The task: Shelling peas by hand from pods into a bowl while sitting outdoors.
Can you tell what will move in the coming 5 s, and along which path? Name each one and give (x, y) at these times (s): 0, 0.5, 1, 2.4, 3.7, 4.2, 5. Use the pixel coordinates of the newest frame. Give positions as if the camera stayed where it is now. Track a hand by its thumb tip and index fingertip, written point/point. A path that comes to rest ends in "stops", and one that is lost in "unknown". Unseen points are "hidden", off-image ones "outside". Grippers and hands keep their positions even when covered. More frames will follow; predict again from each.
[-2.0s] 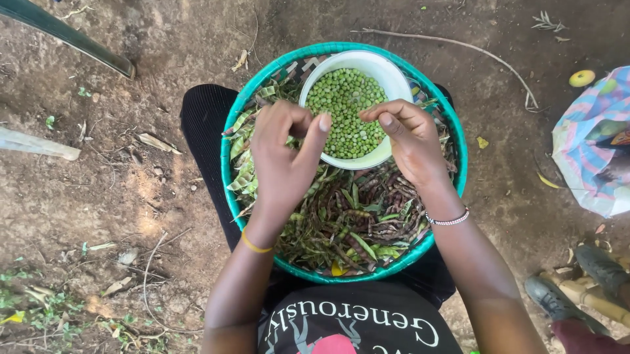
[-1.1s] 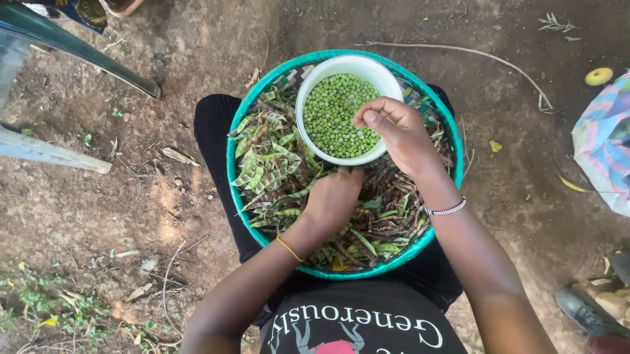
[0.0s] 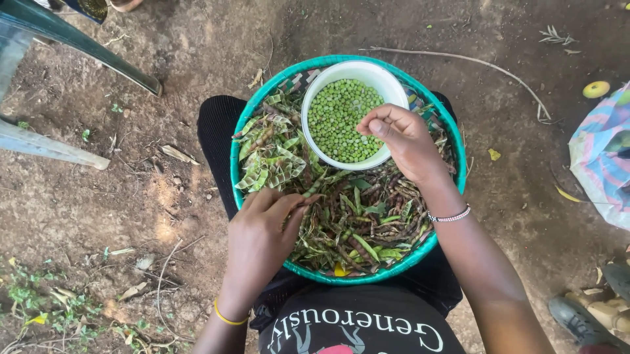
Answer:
brownish pea pod: (312, 199) (341, 170) (360, 135) (353, 116) (359, 117) (356, 123) (354, 127)
left hand: (302, 207)/(299, 201) (330, 173)/(338, 169) (358, 126)/(369, 123) (339, 116)/(350, 119) (344, 127)/(344, 118) (345, 128)/(350, 120) (347, 121)/(340, 136)
right hand: (371, 121)/(361, 122) (359, 133)/(350, 130) (370, 129)/(366, 115) (367, 120)/(366, 118) (371, 119)/(373, 113) (366, 123)/(376, 116) (357, 128)/(362, 123)

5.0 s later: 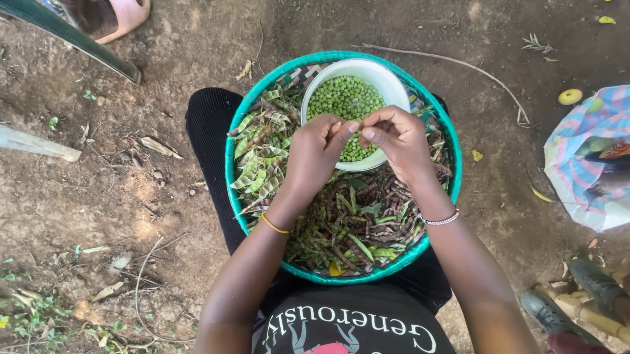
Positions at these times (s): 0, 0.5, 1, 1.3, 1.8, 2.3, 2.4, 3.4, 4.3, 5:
brownish pea pod: (358, 128) (302, 194) hidden hidden hidden hidden hidden hidden hidden hidden
green-brown pea pod: hidden hidden hidden hidden (312, 205) (322, 206) (322, 204) (365, 170) (358, 108) (358, 98)
left hand: (352, 122)/(343, 137) (306, 194)/(280, 213) (385, 220)/(369, 203) (346, 218)/(364, 216) (303, 221)/(313, 213) (321, 208)/(326, 199) (322, 205)/(325, 197) (357, 176)/(356, 187) (349, 113)/(352, 112) (356, 99)/(355, 98)
right hand: (361, 129)/(366, 124) (396, 108)/(384, 104) (388, 112)/(376, 112) (391, 110)/(379, 111) (409, 107)/(400, 103) (334, 218)/(330, 208) (335, 215)/(329, 209) (378, 165)/(369, 165) (368, 113)/(359, 114) (367, 99)/(356, 105)

